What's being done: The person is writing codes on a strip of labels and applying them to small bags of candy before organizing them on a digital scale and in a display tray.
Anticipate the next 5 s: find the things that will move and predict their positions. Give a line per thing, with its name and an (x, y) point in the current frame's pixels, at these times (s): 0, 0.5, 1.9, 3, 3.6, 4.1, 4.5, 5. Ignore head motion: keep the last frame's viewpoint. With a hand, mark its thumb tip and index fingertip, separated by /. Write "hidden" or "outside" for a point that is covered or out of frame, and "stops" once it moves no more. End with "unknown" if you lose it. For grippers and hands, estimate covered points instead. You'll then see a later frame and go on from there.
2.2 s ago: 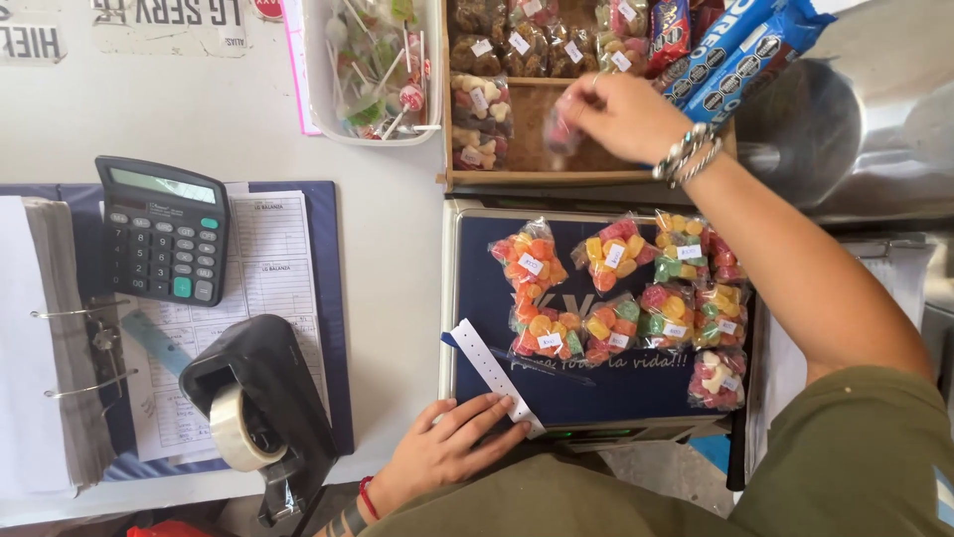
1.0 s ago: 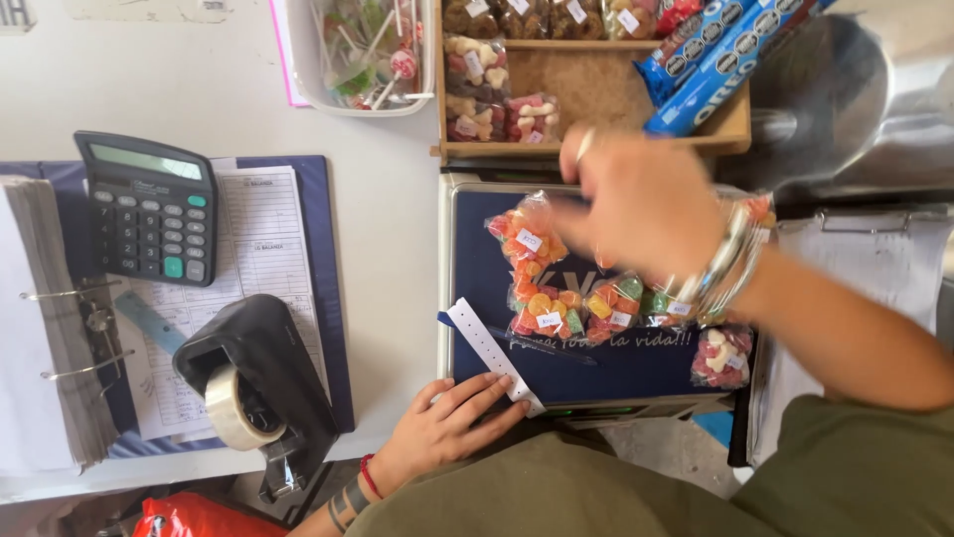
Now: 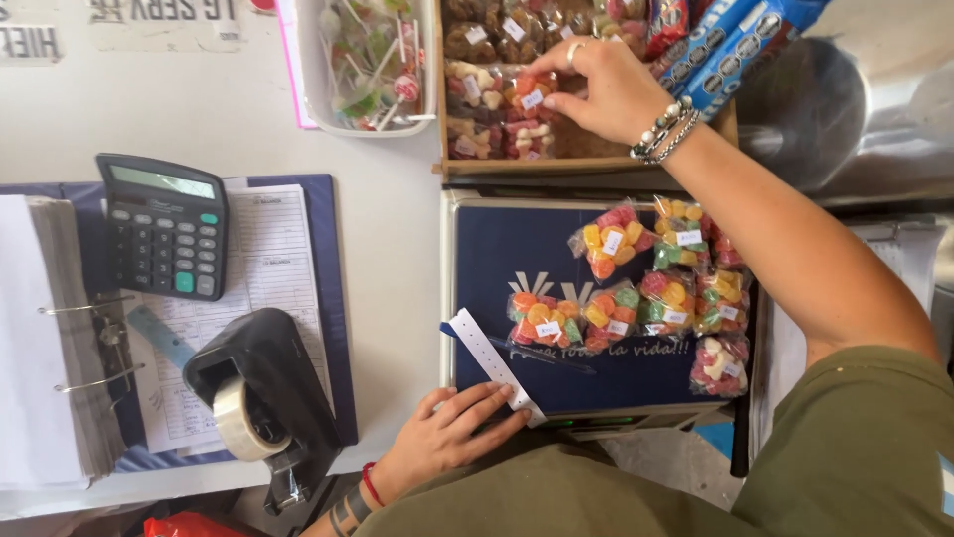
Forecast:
yellow and red gummy bag: (611, 239) (606, 240) (588, 136) (588, 136) (588, 136) (584, 147) stops
yellow and green gummy bag: (680, 233) (680, 233) (680, 233) (680, 233) (674, 227) (655, 86) (622, 127) (638, 137)
red gummy bag: (724, 246) (724, 246) (724, 246) (724, 246) (724, 246) (724, 246) (724, 246) (736, 224)
blue Oreo pack: (704, 42) (704, 42) (690, 51) (804, 57) (863, 53) stops
blue Oreo pack: (750, 52) (750, 52) (711, 86) (774, 112) (854, 108) stops
white label strip: (493, 364) (494, 360) (516, 366) stops
left hand: (502, 424)/(526, 411) (497, 421)/(525, 410) (535, 312)/(546, 292) (648, 85)/(680, 71) (558, 65)/(585, 71) (568, 119)/(572, 133) (568, 120)/(575, 129) (661, 330)/(655, 277)
right hand: (547, 99)/(529, 74) (627, 271)/(592, 213) (742, 13)/outside (737, 85)/(802, 44) (650, 245)/(691, 206) (637, 105)/(659, 86) (655, 124)/(633, 124) (718, 234)/(770, 194)

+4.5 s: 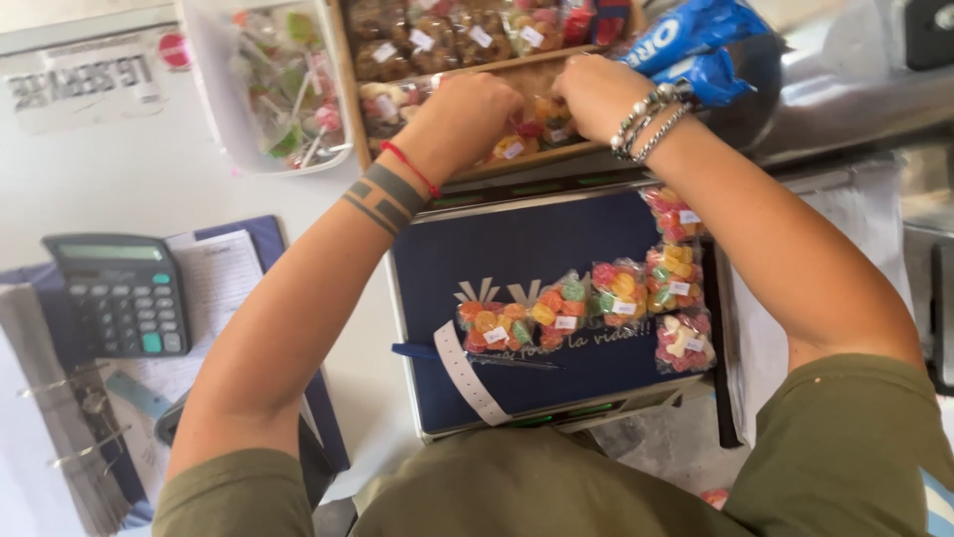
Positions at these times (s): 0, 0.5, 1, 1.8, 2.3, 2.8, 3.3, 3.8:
red gummy bag: (675, 213) (676, 199) (647, 130) (535, 85) (540, 88) stops
multicolored gummy bag: (619, 294) (623, 289) (563, 156) (501, 97) stops
multicolored gummy bag: (674, 277) (674, 277) (674, 277) (674, 277) (674, 277) (674, 277) (661, 293) (659, 296)
left hand: (497, 120)/(507, 128) (612, 319)/(597, 268) (560, 174)/(580, 129) (489, 115)/(493, 81) (489, 118)/(508, 57) (527, 109)/(543, 53) (364, 74)/(365, 41) (467, 51)/(472, 27)
right hand: (585, 108)/(565, 112) (655, 213)/(704, 162) (617, 163)/(657, 74) (564, 82)/(530, 57) (568, 88)/(546, 27) (674, 322)/(691, 251) (649, 323)/(654, 262) (656, 321)/(643, 260)

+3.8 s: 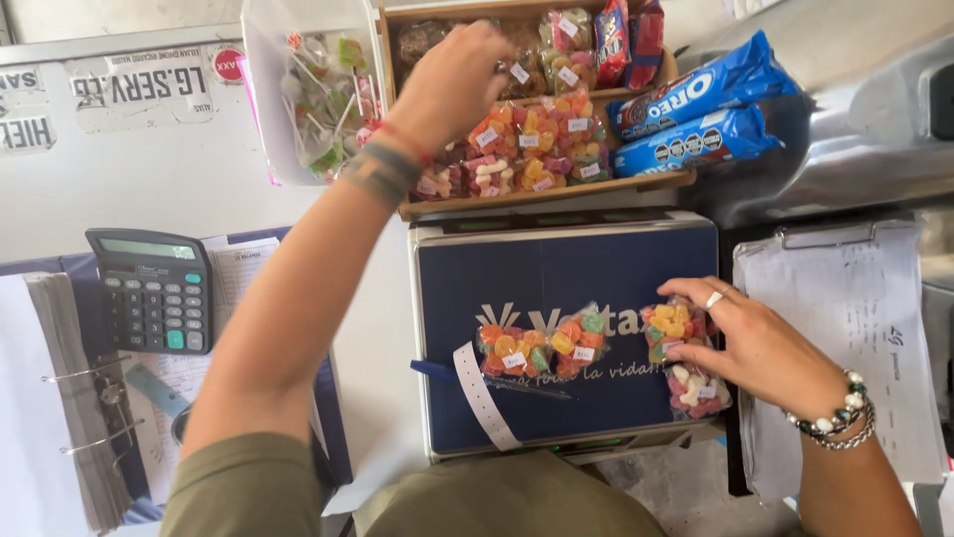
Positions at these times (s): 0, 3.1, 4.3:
multicolored gummy bag: (674, 330) (765, 48) (615, 112)
blue Oreo pack: (698, 90) (650, 21) (278, 153)
left hand: (504, 78)/(511, 56) (646, 82)/(648, 3) (292, 189)/(248, 114)
right hand: (670, 354)/(660, 292) (700, 5)/(707, 35) (625, 173)/(615, 162)

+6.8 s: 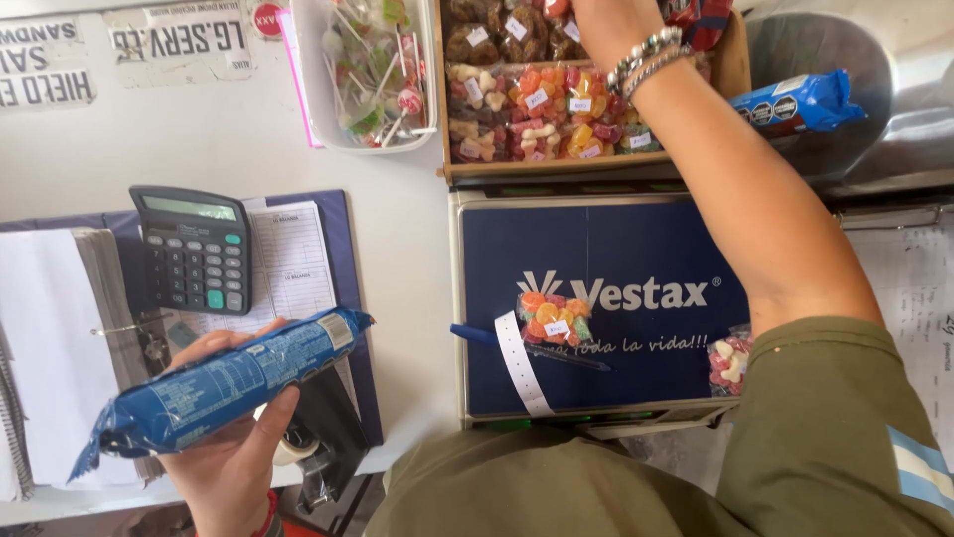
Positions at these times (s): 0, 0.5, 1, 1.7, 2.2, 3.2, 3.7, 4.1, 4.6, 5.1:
orange and yellow gummy bag: (555, 319) (555, 319) (542, 97) (494, 107) stops
pink and white candy bag: (729, 364) (729, 364) (729, 364) (729, 364) (705, 276) hidden hidden hidden hidden (545, 119)
blue Oreo pack: (231, 382) (208, 397) (211, 423) (237, 366) (224, 440) (852, 14) (840, 14) (788, 47) (730, 64) (730, 61)
left hand: (290, 389)/(225, 339) (280, 397)/(209, 352) (282, 424)/(208, 378) (252, 394)/(214, 348) (291, 441)/(211, 399) unknown

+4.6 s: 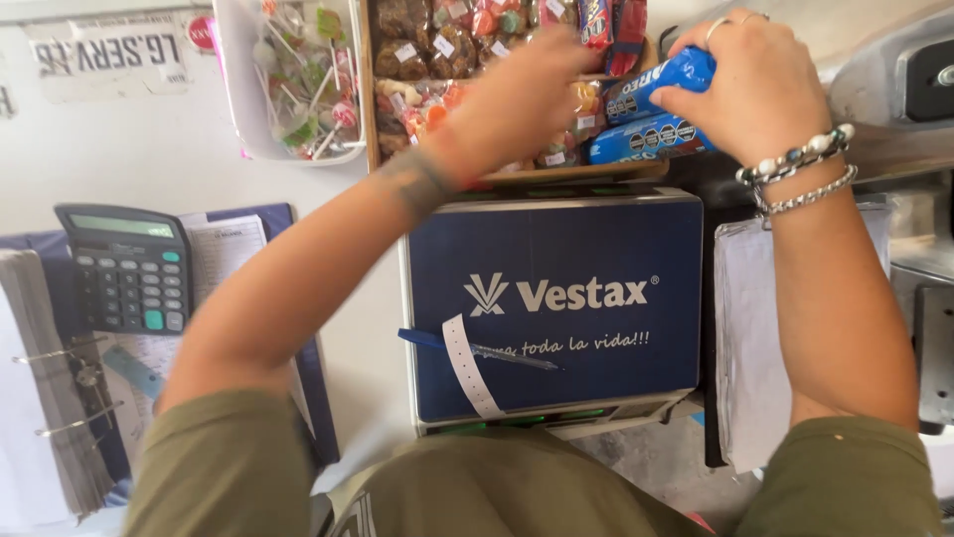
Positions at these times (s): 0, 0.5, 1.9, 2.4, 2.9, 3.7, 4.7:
white label strip: (468, 368) (468, 368) (530, 368) (616, 305) stops
blue ballpoint pen: (479, 351) (479, 351) (479, 351) (479, 351) (576, 368) (573, 334) (569, 352)
black tape dispenser: (276, 468) (276, 468) (276, 468) (276, 468) (217, 500) (510, 331) (499, 323)
light blue ruler: (131, 371) (131, 371) (131, 371) (131, 371) (131, 371) (131, 371) outside
left hand: (560, 88)/(577, 76) (400, 183)/(404, 169) (232, 260)/(214, 217) (329, 493)/(206, 518) (285, 510)/outside (537, 449)/(475, 414) outside
right hand: (655, 96)/(675, 54) (663, 125)/(663, 67) (521, 415)/(513, 397) (528, 367)/(534, 345) (585, 383)/(584, 369) (574, 340)/(583, 322) (671, 446)/(675, 435)

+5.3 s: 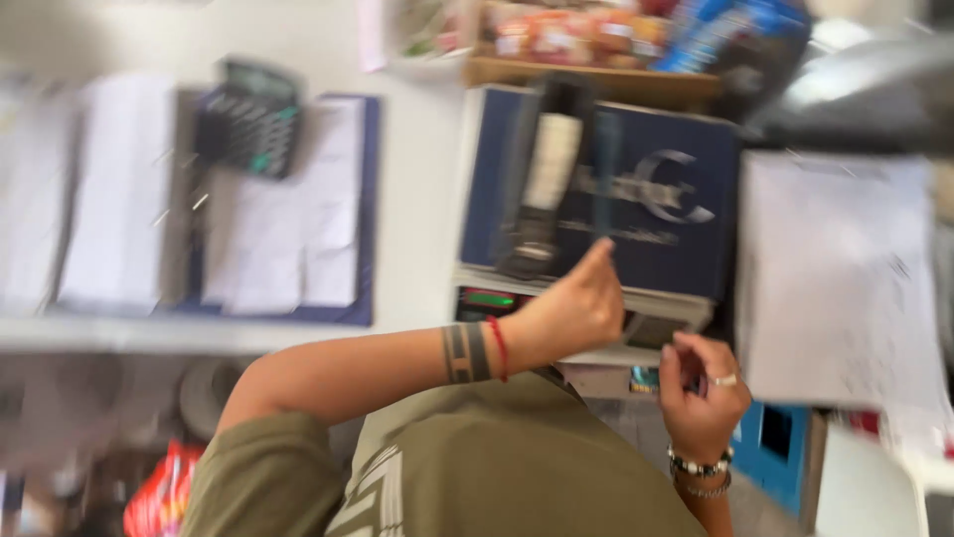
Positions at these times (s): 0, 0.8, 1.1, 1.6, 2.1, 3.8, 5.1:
light blue ruler: (605, 172) hidden hidden hidden hidden hidden (609, 250)
black calculator: (250, 119) (250, 119) (288, 120) (254, 21) stops
printed paper slip: (256, 239) (256, 239) (256, 239) (256, 239) (256, 239) (37, 202) (63, 216)
left hand: (608, 291)/(613, 286) (208, 374)/(206, 363) (49, 348)/(44, 339) outside outside (33, 241)/(6, 195) (175, 243)/(146, 200)
right hand: (669, 346)/(678, 339) (327, 143)/(341, 100) (335, 78)/(337, 71) (335, 48)/(350, 34) (333, 250)/(345, 213) (151, 161)/(151, 106) (603, 302)/(608, 293)

